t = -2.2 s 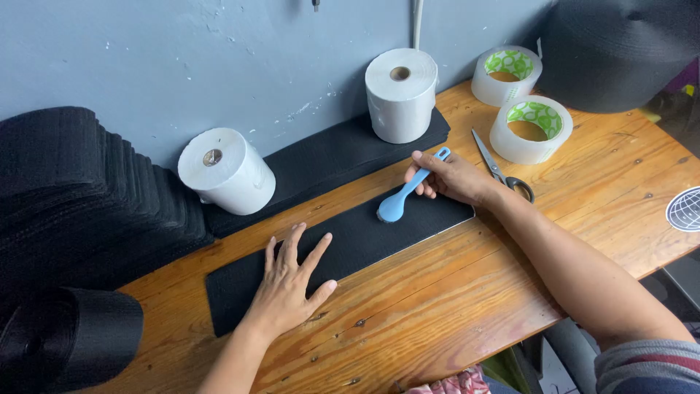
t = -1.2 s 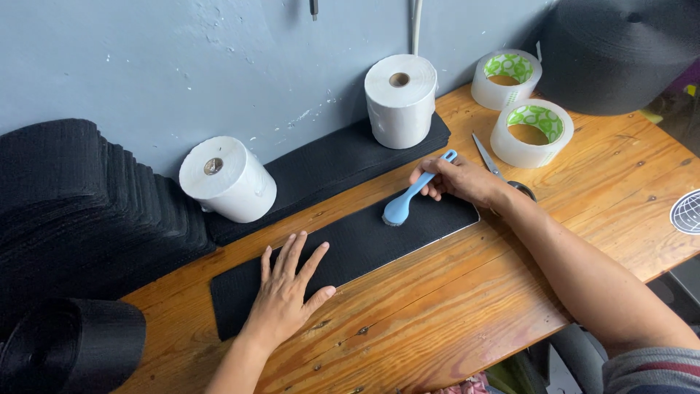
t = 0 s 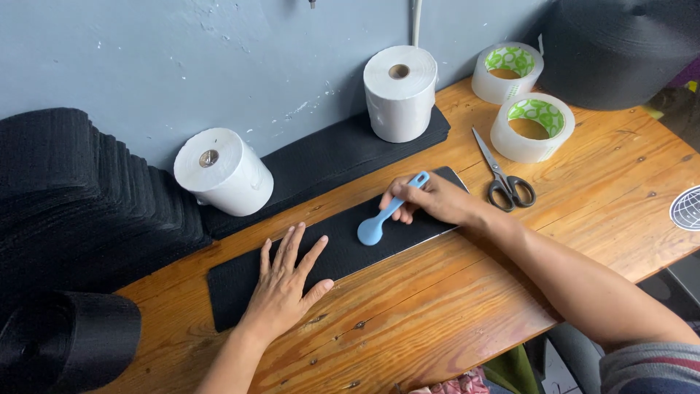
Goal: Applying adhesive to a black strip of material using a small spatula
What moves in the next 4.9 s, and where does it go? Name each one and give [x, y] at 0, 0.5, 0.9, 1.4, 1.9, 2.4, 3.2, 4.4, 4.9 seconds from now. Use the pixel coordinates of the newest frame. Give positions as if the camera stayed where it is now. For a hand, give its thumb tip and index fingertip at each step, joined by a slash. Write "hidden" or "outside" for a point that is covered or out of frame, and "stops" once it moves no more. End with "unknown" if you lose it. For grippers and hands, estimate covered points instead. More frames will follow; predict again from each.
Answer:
light blue plastic brush: [390, 209] [390, 208] [390, 208] [406, 186] [415, 173] [382, 221] [415, 175] [378, 230] [379, 230]
right hand: [393, 187]/[382, 208] [393, 185]/[382, 208] [393, 185]/[382, 208] [412, 161]/[399, 183] [421, 149]/[407, 171] [382, 203]/[371, 222] [421, 151]/[407, 173] [377, 213]/[367, 234] [380, 212]/[370, 232]

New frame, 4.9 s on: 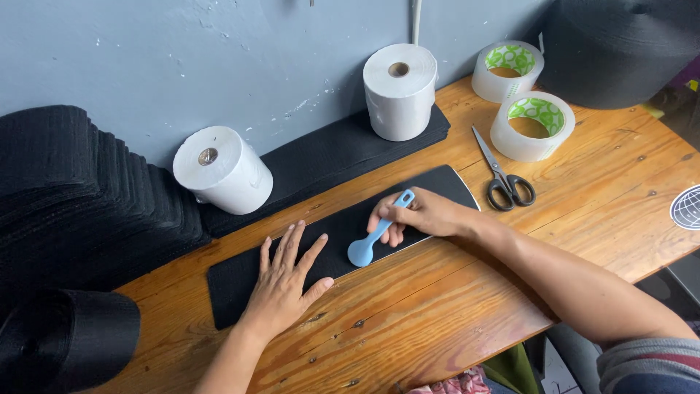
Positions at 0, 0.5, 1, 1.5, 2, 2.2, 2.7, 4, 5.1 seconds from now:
light blue plastic brush: [380, 229] [378, 231] [377, 227] [373, 229] [382, 218] [422, 169] [426, 162] [441, 171] [458, 140]
black fabric strip with white backing: [343, 243] [343, 243] [343, 243] [343, 243] [343, 243] [343, 243] [335, 244] [306, 263] [306, 262]
right hand: [380, 210]/[370, 230] [378, 215]/[368, 234] [378, 210]/[366, 229] [374, 215]/[362, 231] [380, 204]/[372, 218] [428, 146]/[415, 161] [433, 139]/[417, 154] [440, 146]/[433, 168] [440, 145]/[437, 146]

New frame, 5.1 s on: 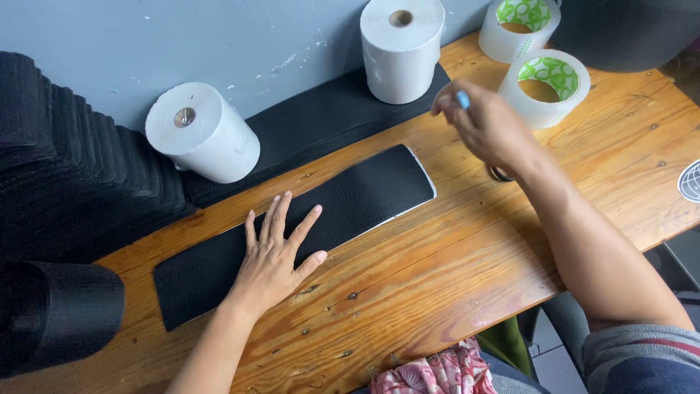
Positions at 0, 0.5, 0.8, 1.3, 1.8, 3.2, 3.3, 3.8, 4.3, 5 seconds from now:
light blue plastic brush: [464, 102] [471, 150] [470, 152] [476, 151] [476, 159] [460, 114] [445, 120] [420, 135] [439, 150] [439, 124]
left hand: [323, 255]/[319, 208] [326, 255]/[320, 208] [328, 252]/[322, 206] [329, 252]/[322, 206] [329, 252]/[322, 206] [334, 251]/[344, 214] stops
right hand: [444, 107]/[440, 109] [408, 191]/[418, 149] [409, 190]/[417, 148] [408, 187]/[430, 151] [413, 182]/[437, 158] [485, 74]/[455, 104] [472, 78]/[436, 110] [425, 111]/[416, 129] [431, 116]/[430, 144] [449, 88]/[435, 114]

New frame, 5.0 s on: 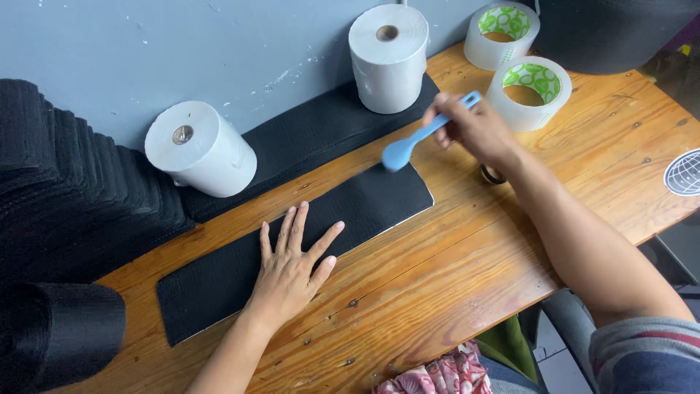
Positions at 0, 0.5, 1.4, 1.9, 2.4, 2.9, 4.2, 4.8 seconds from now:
light blue plastic brush: [429, 131] [408, 154] [423, 172] [424, 169] [454, 156] [446, 158] [365, 173] [352, 192]
black fabric strip with white backing: [295, 243] [295, 243] [298, 243] [297, 240] [328, 220] [334, 221] stops
left hand: [331, 260]/[342, 225] [331, 259]/[342, 225] [332, 259]/[342, 225] [331, 255]/[339, 221] [363, 236]/[371, 204] [344, 253]/[339, 209] [339, 254]/[331, 211] [340, 254]/[306, 196]
right hand: [436, 96]/[424, 122] [409, 124]/[405, 150] [364, 227]/[361, 174] [365, 237]/[362, 173] [387, 212]/[387, 156] [380, 211]/[385, 167] [366, 144]/[364, 167] [353, 164]/[350, 184]

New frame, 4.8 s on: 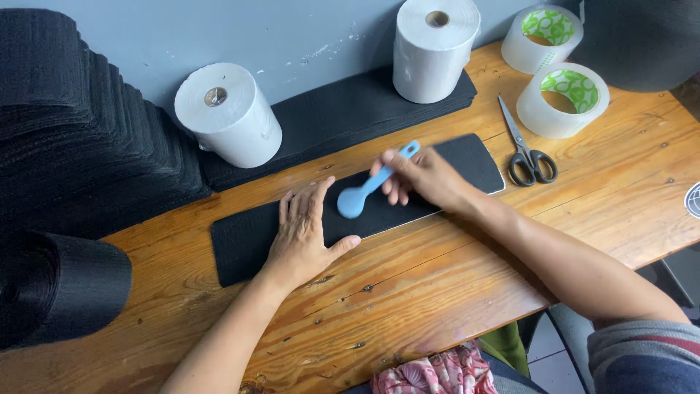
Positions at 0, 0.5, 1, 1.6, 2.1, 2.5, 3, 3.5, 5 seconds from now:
light blue plastic brush: [377, 180] [378, 160] [373, 178] [376, 163] [379, 202] [376, 204] [388, 161] [370, 207] [359, 211]
left hand: [358, 240]/[331, 178] [359, 239]/[330, 174] [358, 239]/[329, 174] [359, 242]/[328, 174] [360, 241]/[327, 172] [361, 242]/[328, 174] [360, 242]/[327, 174] [361, 242]/[326, 172] [289, 259]/[281, 214]
right hand: [384, 151]/[376, 171] [390, 140]/[376, 157] [381, 156]/[371, 172] [385, 160]/[374, 165] [382, 191]/[377, 202] [381, 193]/[376, 204] [397, 150]/[387, 159] [373, 197]/[368, 209] [363, 197]/[358, 208]

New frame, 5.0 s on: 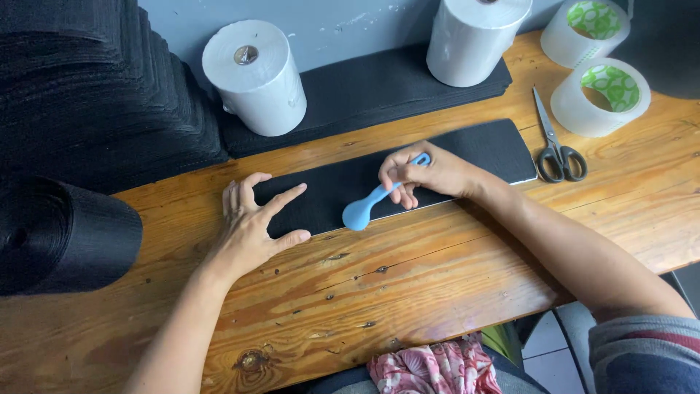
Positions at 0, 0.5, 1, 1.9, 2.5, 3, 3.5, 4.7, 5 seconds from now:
light blue plastic brush: [384, 192] [365, 142] [337, 184] [329, 169] [329, 170] [306, 206] [292, 196] [454, 157] [455, 135]
black fabric strip with white backing: [388, 183] [388, 183] [388, 183] [388, 183] [381, 184] [386, 187] [391, 188] [354, 207] [347, 188]
left hand: [305, 234]/[301, 187] [307, 235]/[302, 186] [310, 234]/[277, 161] [309, 242]/[268, 161] [252, 218]/[233, 196] [240, 206]/[238, 192] [251, 212]/[251, 200] [202, 201]/[200, 191] [197, 196]/[191, 181]
right hand: [389, 177]/[382, 188] [371, 127]/[362, 139] [342, 171]/[333, 181] [334, 154]/[327, 165] [336, 156]/[329, 168] [309, 196]/[306, 208] [301, 186]/[291, 194] [465, 141]/[455, 152] [468, 122]/[456, 129]

